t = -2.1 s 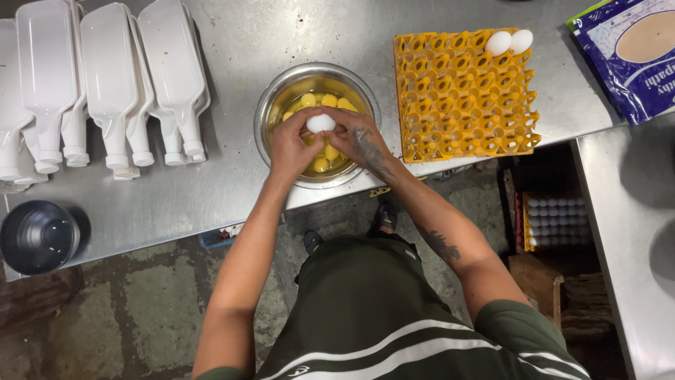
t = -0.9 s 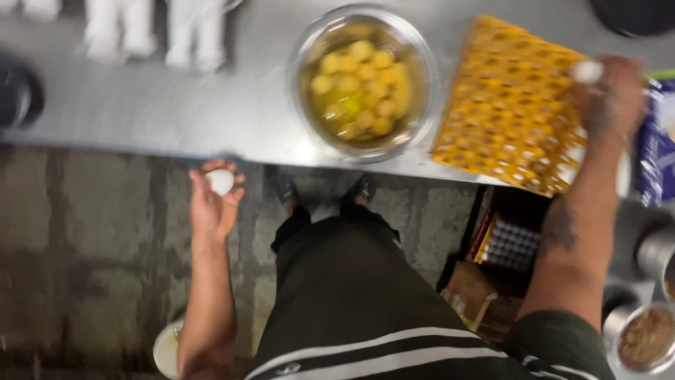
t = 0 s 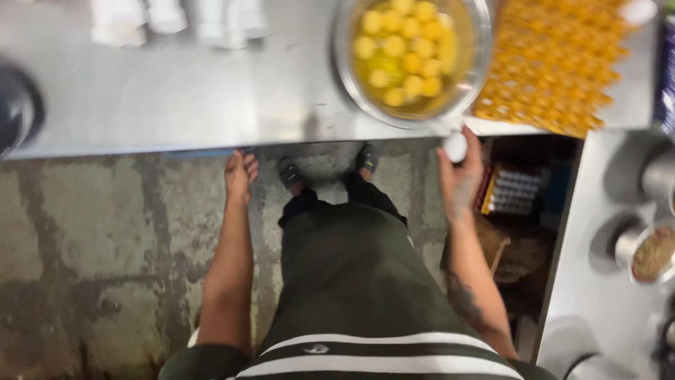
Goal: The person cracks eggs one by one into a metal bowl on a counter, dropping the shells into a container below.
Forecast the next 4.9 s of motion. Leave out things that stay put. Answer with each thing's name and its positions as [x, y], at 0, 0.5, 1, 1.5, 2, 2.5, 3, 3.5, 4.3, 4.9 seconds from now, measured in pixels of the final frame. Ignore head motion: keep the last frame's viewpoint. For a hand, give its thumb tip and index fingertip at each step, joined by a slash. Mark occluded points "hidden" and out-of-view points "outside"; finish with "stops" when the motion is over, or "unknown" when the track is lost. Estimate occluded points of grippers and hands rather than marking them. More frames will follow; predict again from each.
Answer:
white egg: [455, 147] [510, 150] [526, 104] [516, 94] [515, 95] [524, 79] [424, 104] [244, 200] hidden hidden
white egg: [638, 11] [638, 11] [638, 11] [638, 11] [638, 11] [638, 11] [638, 11] [646, 40] [420, 163] [450, 151]
left hand: [234, 149]/[243, 145] [379, 175]/[393, 152] [459, 98]/[479, 69] [442, 88]/[458, 63] [441, 88]/[456, 59] [433, 72]/[463, 53] [362, 71]/[368, 66] [214, 194]/[235, 182] [273, 174]/[273, 163] [407, 162]/[440, 145]
right hand: [440, 152]/[460, 131] [460, 150]/[491, 120] [454, 101]/[462, 63] [446, 91]/[463, 51] [445, 93]/[458, 55] [475, 86]/[495, 51] [599, 38]/[628, 17] [634, 38]/[635, 38] [408, 164]/[428, 151] [438, 163]/[468, 134]

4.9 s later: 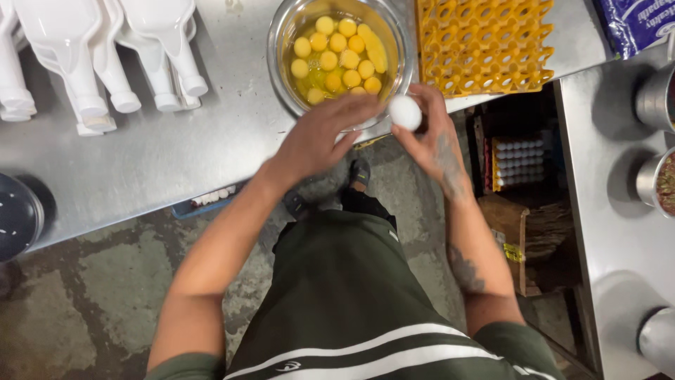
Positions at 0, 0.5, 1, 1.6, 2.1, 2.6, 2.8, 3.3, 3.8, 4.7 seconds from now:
white egg: [405, 113] [390, 60] [386, 52] [359, 66] [246, 215] hidden hidden hidden hidden hidden
yellow plastic egg tray: [484, 34] [484, 34] [484, 34] [484, 34] [484, 34] [484, 34] [472, 43] [529, 19] outside outside
yellow tray full of white eggs: [518, 163] [518, 163] [518, 163] [518, 163] [518, 163] [518, 163] [518, 163] [518, 163] [530, 174] [550, 194]
left hand: [359, 134]/[378, 105] [382, 69]/[387, 40] [370, 69]/[371, 39] [317, 51]/[351, 32] [231, 209]/[244, 202] [218, 181]/[225, 180] [260, 184]/[267, 183] [366, 177]/[368, 179] [525, 178]/[512, 178] [540, 153]/[534, 150]
right hand: [396, 128]/[414, 91] [380, 76]/[379, 46] [376, 70]/[372, 33] [358, 94]/[358, 52] [494, 107]/[492, 99] [452, 96]/[472, 69] [453, 82]/[472, 51] [500, 80]/[533, 52] [560, 223]/[552, 226] [612, 191]/[600, 191]

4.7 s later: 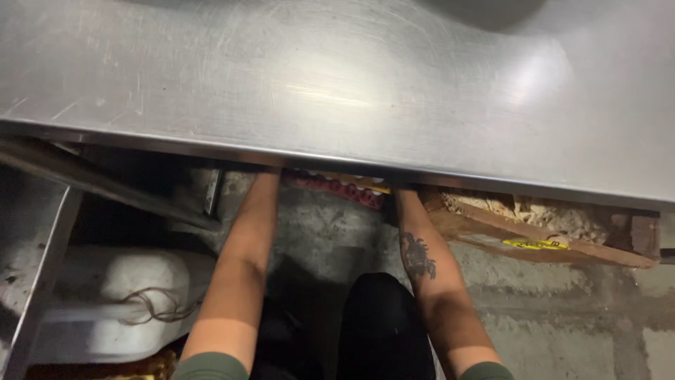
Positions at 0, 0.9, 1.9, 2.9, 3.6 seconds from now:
yellow tray full of white eggs: [348, 182] outside hidden hidden hidden
left hand: [289, 136]/[284, 134] outside unknown
right hand: [390, 132]/[381, 140] outside unknown

